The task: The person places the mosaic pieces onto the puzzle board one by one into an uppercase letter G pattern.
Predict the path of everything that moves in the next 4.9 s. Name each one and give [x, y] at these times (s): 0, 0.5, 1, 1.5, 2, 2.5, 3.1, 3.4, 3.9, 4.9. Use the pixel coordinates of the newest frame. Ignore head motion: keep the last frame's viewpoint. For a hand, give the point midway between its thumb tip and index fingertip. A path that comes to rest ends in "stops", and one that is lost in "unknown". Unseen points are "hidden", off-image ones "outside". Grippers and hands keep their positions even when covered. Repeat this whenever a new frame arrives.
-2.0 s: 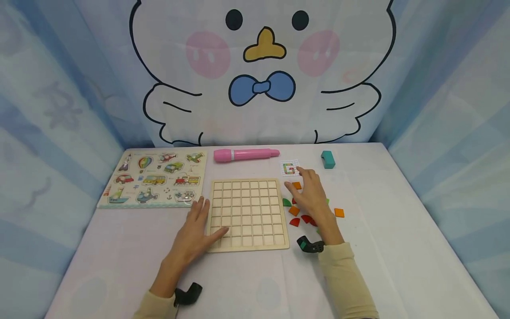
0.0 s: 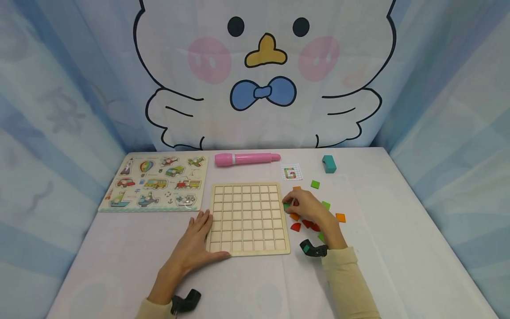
dark green quarter-circle tile: [287, 206] [286, 205] [286, 204] [286, 200] [282, 199] [272, 196] [260, 192] [250, 193] [239, 194] [230, 198]
right hand: [285, 206] [285, 205] [285, 204] [285, 200] [282, 198] [273, 195] [259, 192] [250, 191] [242, 192] [233, 195]

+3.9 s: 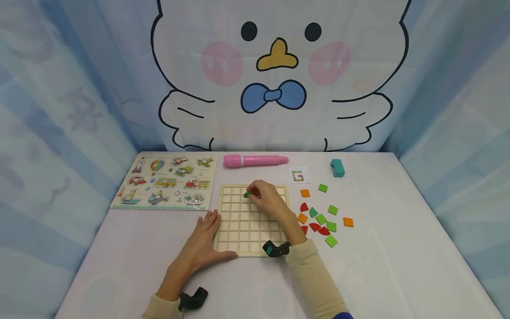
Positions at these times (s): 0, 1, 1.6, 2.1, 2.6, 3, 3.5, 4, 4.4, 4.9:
dark green quarter-circle tile: [247, 195] [238, 199] stops
right hand: [250, 193] [241, 196] [238, 196] [238, 197] [239, 196] [242, 193] [252, 185] [269, 177] [280, 173] [294, 172]

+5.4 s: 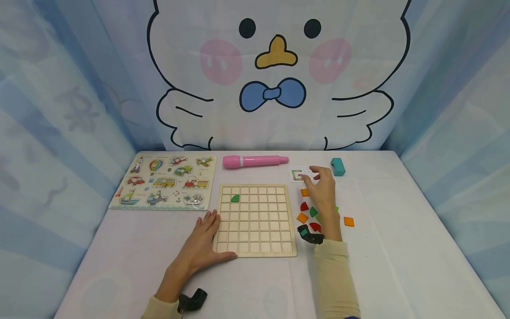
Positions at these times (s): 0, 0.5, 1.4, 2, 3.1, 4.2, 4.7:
light green square tile: hidden hidden [323, 186] [324, 186] [311, 180] [283, 179] [269, 182]
right hand: [308, 171] [318, 175] [325, 184] [324, 185] [314, 178] [286, 178] [272, 182]

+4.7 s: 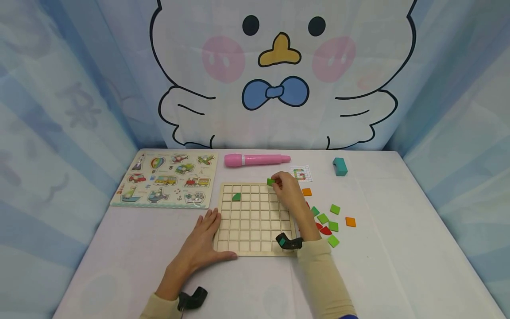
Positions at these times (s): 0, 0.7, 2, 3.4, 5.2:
light green square tile: [271, 182] [254, 190] [245, 197] stops
right hand: [273, 181] [256, 189] [248, 195] [269, 180] [306, 185]

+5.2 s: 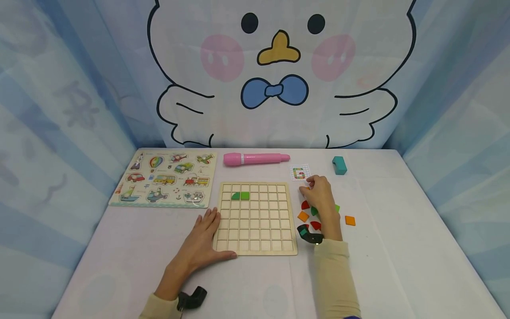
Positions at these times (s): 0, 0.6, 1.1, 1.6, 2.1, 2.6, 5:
orange square tile: [304, 191] [304, 191] [304, 188] [296, 183] [283, 183] [271, 186] [254, 195]
right hand: [305, 184] [305, 186] [303, 185] [295, 182] [283, 182] [273, 184] [256, 191]

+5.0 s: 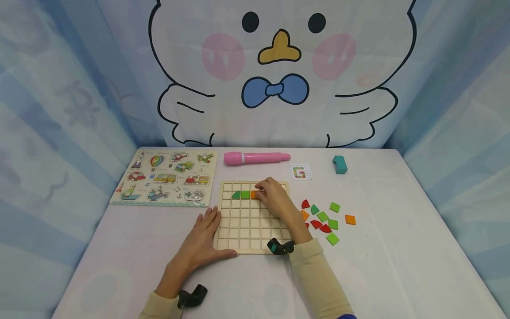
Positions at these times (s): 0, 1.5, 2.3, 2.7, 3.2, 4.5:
right hand: [256, 190] [277, 192] [299, 185] [314, 184] [322, 188] [312, 204]

